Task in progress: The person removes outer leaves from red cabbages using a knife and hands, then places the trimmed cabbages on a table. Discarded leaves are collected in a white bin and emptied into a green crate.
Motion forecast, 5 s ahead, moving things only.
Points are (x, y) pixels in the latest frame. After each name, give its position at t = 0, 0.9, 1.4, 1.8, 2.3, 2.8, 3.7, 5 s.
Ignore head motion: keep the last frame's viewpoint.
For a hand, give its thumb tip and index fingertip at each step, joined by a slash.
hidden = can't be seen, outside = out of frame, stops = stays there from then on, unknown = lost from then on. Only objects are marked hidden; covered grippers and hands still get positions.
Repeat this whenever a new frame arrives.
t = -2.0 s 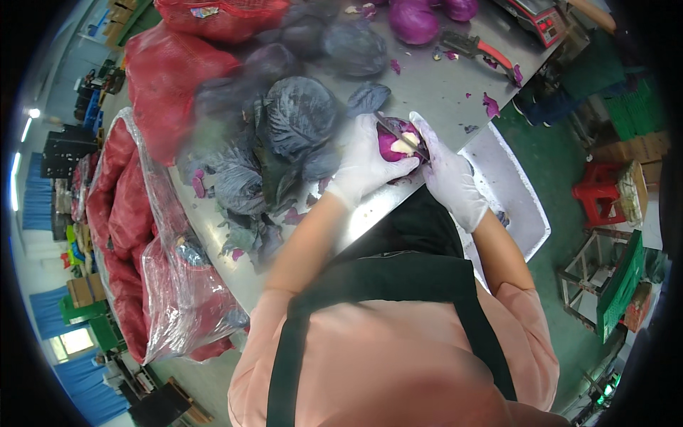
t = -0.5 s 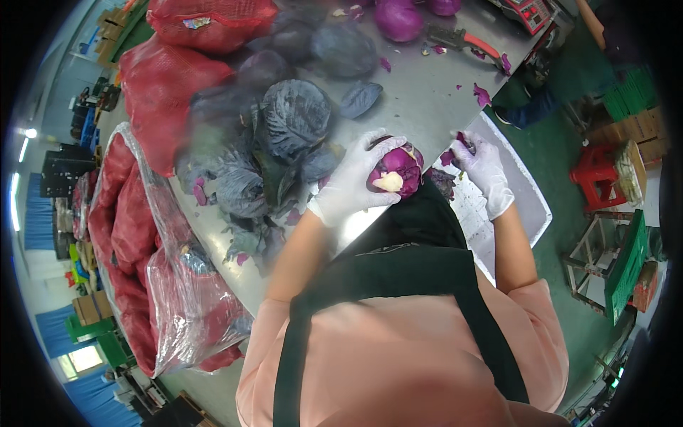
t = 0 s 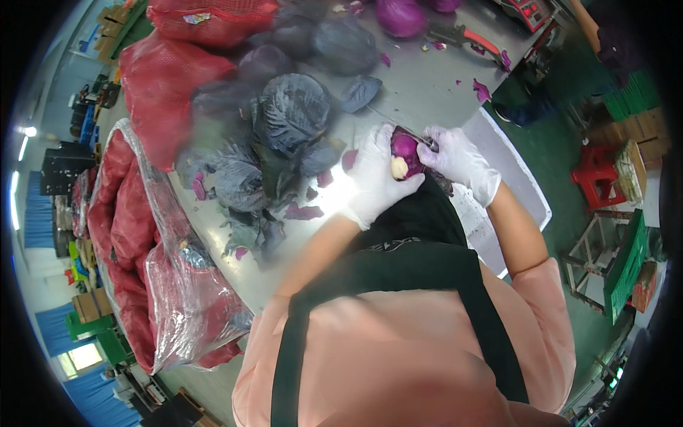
peeled purple cabbage: (402, 156) (385, 161) (397, 159) (389, 164) (397, 163) (400, 162) (379, 154) (396, 153)
wooden-handled knife: (411, 132) (464, 136) (422, 138) (421, 150) (411, 140) (416, 143) (459, 140) (409, 136)
left hand: (414, 176)/(395, 128) (392, 187)/(372, 134) (403, 184)/(391, 133) (394, 192)/(377, 138) (402, 189)/(387, 137) (404, 187)/(387, 137) (390, 172)/(368, 132) (408, 174)/(395, 123)
right hand: (419, 148)/(425, 144) (453, 153)/(460, 137) (421, 145)/(421, 137) (410, 164)/(413, 143) (423, 168)/(411, 146) (423, 166)/(410, 143) (452, 152)/(456, 132) (422, 154)/(424, 142)

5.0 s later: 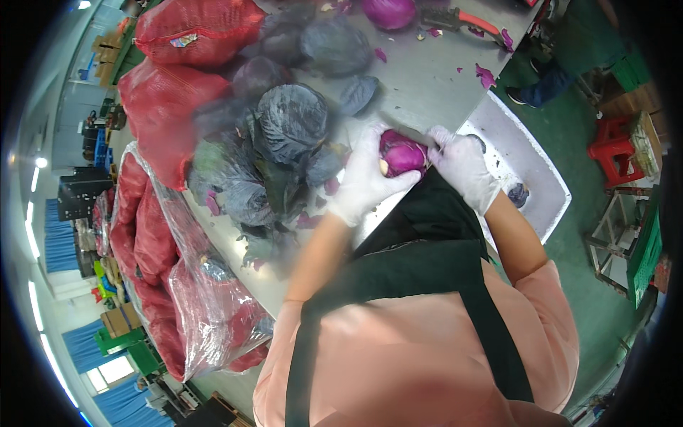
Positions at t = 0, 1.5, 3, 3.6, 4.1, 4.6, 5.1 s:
peeled purple cabbage: (401, 154) (393, 163) (389, 176) (401, 179) (388, 173) (387, 171) (372, 171)
wooden-handled knife: (414, 133) (498, 119) (444, 107) (398, 140) (409, 161) (397, 153) (386, 181)
left hand: (415, 175)/(395, 124) (404, 190)/(391, 136) (395, 203)/(382, 144) (400, 207)/(395, 144) (394, 198)/(381, 142) (397, 196)/(378, 141) (379, 199)/(363, 142)
right hand: (429, 151)/(430, 139) (486, 137)/(487, 132) (449, 129)/(448, 117) (416, 152)/(420, 147) (412, 184)/(407, 151) (414, 170)/(409, 147) (397, 188)/(388, 138)

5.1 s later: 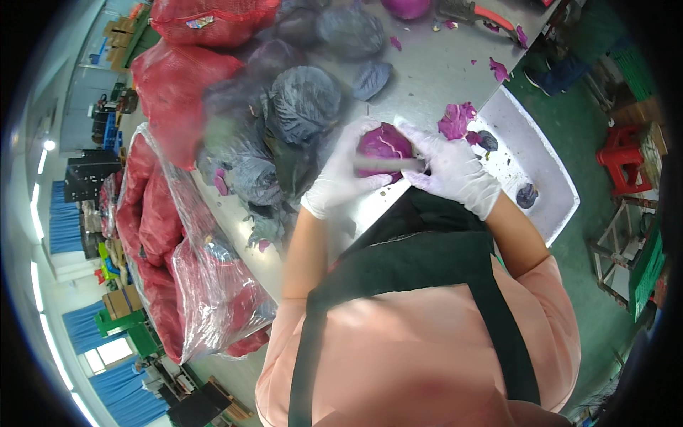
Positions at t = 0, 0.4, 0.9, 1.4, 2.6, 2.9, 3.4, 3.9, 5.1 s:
peeled purple cabbage: (383, 153) (380, 156) (395, 152) (395, 157) (409, 141) (399, 128) (423, 84) outside hidden
wooden-handled knife: (397, 164) (442, 92) (410, 144) (437, 107) (445, 113) (494, 94) (461, 77) (482, 30) (302, 51)
left hand: (389, 182)/(376, 124) (389, 186)/(370, 124) (408, 179)/(395, 122) (399, 189)/(388, 128) (387, 134)/(394, 107) (357, 107)/(394, 102) (385, 84)/(426, 97) (434, 141)/(439, 118) (336, 140)/(323, 130)
right hand: (408, 172)/(401, 121) (453, 104)/(451, 96) (423, 155)/(420, 133) (442, 127)/(445, 101) (442, 158)/(446, 140) (487, 140)/(483, 106) (448, 82)/(436, 77) outside (310, 60)/(304, 51)

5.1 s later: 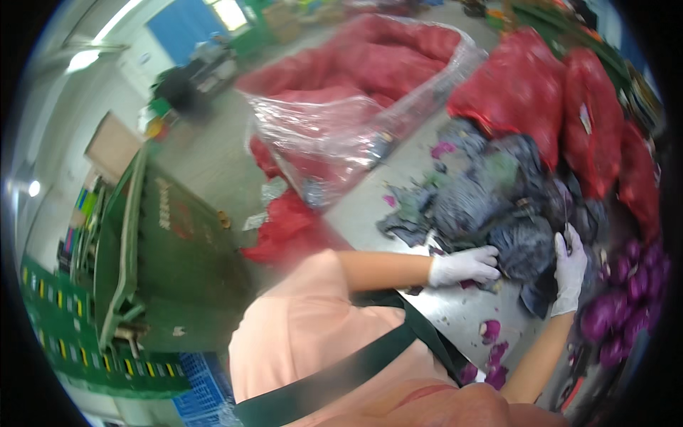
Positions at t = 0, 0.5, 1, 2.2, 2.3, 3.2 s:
wooden-handled knife: (567, 226) (557, 261) (552, 331) (496, 331) (491, 339) hidden
cabbage with dark veined outer leaves: (524, 247) (527, 279) (520, 328) (487, 309) (485, 303) (499, 311)
left hand: (496, 274)/(500, 254) (511, 294)/(508, 270) (544, 317)/(551, 308) (486, 310)/(509, 271) (486, 303)/(504, 266) (482, 325)/(522, 291)
right hand: (559, 236)/(566, 227) (544, 278)/(556, 257) (539, 342)/(552, 326) (479, 348)/(487, 343) (482, 343)/(490, 341) (482, 339)/(492, 335)

